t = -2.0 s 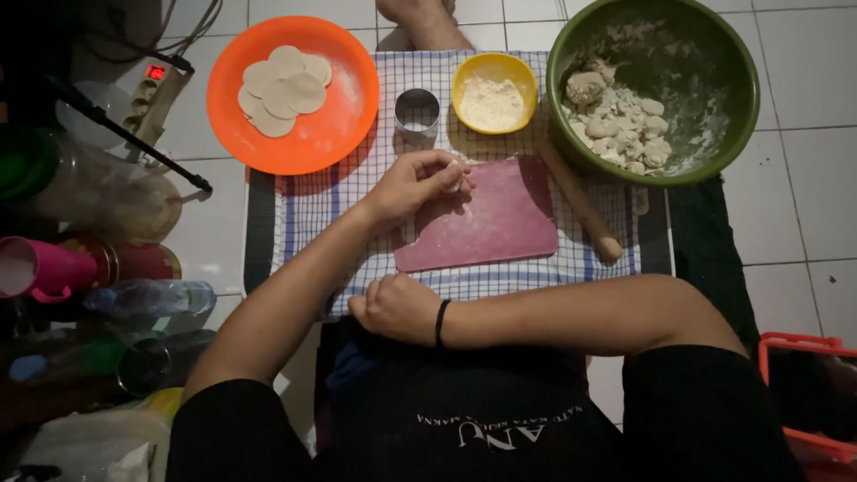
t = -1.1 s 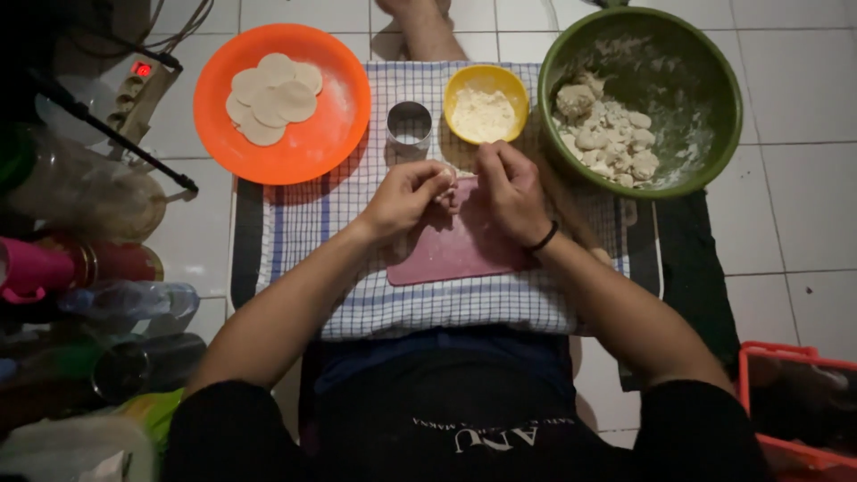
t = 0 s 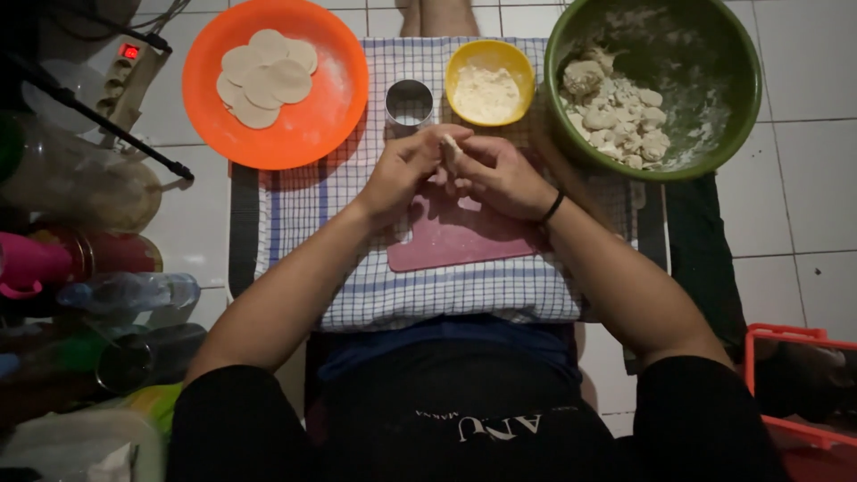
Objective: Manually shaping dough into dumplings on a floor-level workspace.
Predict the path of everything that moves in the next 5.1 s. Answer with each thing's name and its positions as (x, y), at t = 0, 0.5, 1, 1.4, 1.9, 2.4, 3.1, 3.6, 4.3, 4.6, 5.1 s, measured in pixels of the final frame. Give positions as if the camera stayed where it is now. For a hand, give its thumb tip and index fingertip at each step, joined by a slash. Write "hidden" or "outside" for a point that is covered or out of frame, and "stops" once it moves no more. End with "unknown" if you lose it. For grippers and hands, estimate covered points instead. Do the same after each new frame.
small piece of white dough: (450, 149) (448, 160) (458, 155) (446, 156) (443, 155) (448, 153) (441, 161) (450, 162) (444, 170) (443, 178) (435, 170)
left hand: (439, 134)/(464, 131) (449, 133)/(467, 131) (455, 140)/(467, 132) (438, 125)/(461, 129) (428, 120)/(459, 123) (427, 122)/(459, 125) (416, 115)/(455, 128) (458, 150)/(466, 141) (426, 119)/(458, 122) (427, 119)/(458, 123) (422, 114)/(460, 121)
right hand: (448, 151)/(443, 165) (444, 166)/(433, 163) (445, 165)/(436, 171) (441, 181)/(426, 152) (428, 173)/(433, 180) (442, 162)/(436, 179) (447, 160)/(426, 143) (455, 151)/(431, 157) (435, 175)/(420, 172) (430, 187)/(422, 187) (444, 163)/(419, 162)

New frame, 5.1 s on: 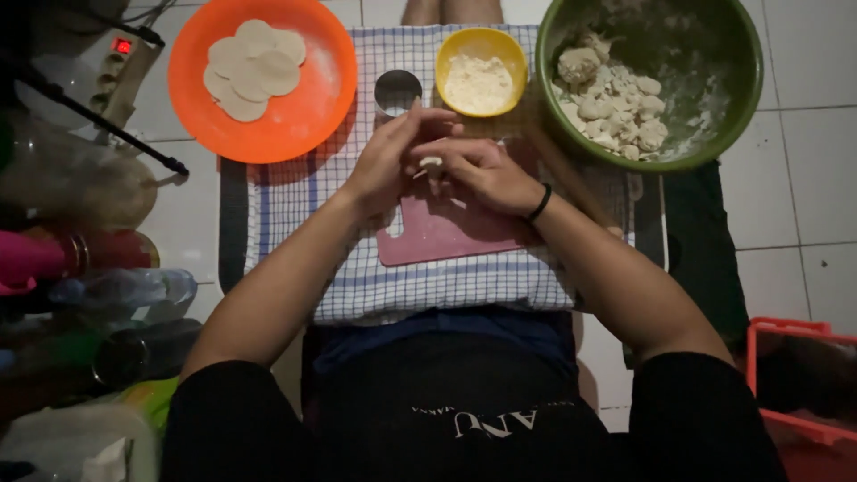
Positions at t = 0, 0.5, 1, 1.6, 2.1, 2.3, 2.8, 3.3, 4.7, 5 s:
right hand: (440, 157)/(415, 156) (442, 152)/(415, 153) (434, 189)/(416, 162) (432, 177)/(413, 161) (436, 167)/(421, 170) (431, 162)/(415, 156) (435, 173)/(418, 166) (423, 188)/(410, 160) (447, 142)/(415, 152) (432, 157)/(417, 161)

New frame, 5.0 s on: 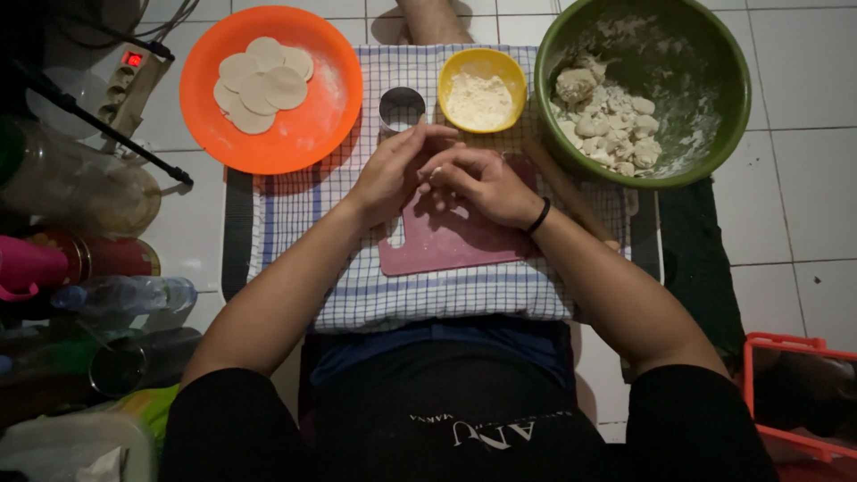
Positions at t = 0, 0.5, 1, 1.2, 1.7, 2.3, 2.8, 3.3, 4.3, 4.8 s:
small piece of white dough: (438, 171) (434, 188) (429, 189) (428, 195) (451, 164) (446, 162) (446, 161) (445, 159) (450, 156) (443, 152)
left hand: (419, 123)/(454, 129) (417, 118)/(456, 128) (428, 122)/(460, 126) (436, 129)/(455, 134) (445, 155)/(444, 185) (439, 156)/(446, 187) (440, 147)/(441, 179) (436, 132)/(429, 175) (450, 142)/(446, 179) (439, 132)/(435, 174)
right hand: (437, 167)/(421, 170) (428, 190)/(416, 193) (427, 195)/(416, 180) (421, 204)/(422, 188) (439, 182)/(462, 153) (451, 161)/(454, 191) (457, 154)/(458, 189) (441, 164)/(454, 190) stops

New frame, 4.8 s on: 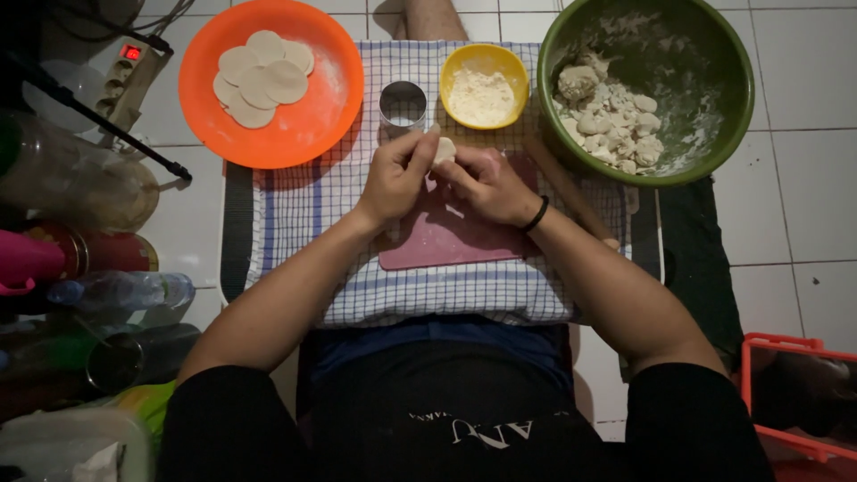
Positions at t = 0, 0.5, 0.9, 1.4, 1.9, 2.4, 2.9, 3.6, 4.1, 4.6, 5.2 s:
left hand: (439, 131)/(434, 174) (446, 141)/(437, 184) (442, 136)/(441, 175) (439, 136)/(433, 181) (445, 134)/(435, 175) (459, 155)/(445, 189) (454, 145)/(439, 182) (457, 148)/(446, 185) (449, 134)/(440, 179) (462, 141)/(454, 187) (461, 141)/(454, 182)
right hand: (436, 164)/(452, 192) (437, 166)/(456, 192) (442, 164)/(449, 187) (442, 182)/(455, 195) (436, 171)/(451, 199) (449, 170)/(471, 199) (438, 178)/(457, 197) (446, 179)/(464, 201) (442, 176)/(462, 194) stops

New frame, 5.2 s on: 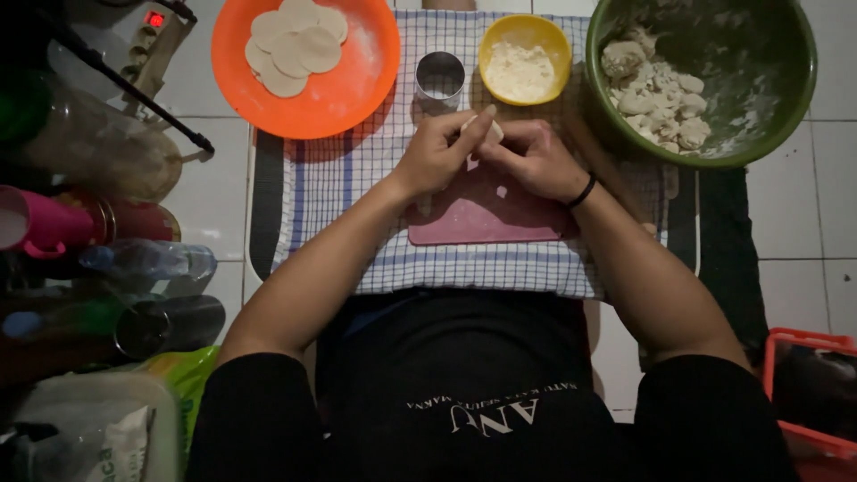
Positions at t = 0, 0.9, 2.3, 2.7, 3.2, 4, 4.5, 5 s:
left hand: (494, 112)/(483, 156) (484, 104)/(476, 158) (478, 112)/(486, 137) (481, 115)/(483, 146) stops
right hand: (473, 151)/(486, 165) (472, 150)/(489, 168) (483, 148)/(475, 150) stops

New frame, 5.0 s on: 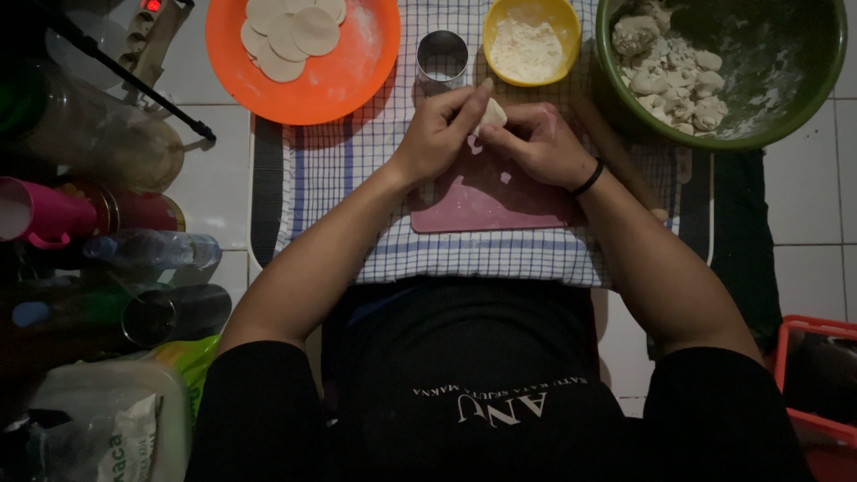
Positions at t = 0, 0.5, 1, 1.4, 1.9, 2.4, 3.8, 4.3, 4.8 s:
right hand: (485, 136)/(479, 138) (485, 136)/(479, 138) (485, 136)/(479, 141) (485, 135)/(479, 140) (486, 136)/(480, 140) (484, 136)/(480, 141) (476, 128)/(498, 159) (476, 126)/(497, 153) (474, 133)/(503, 161)

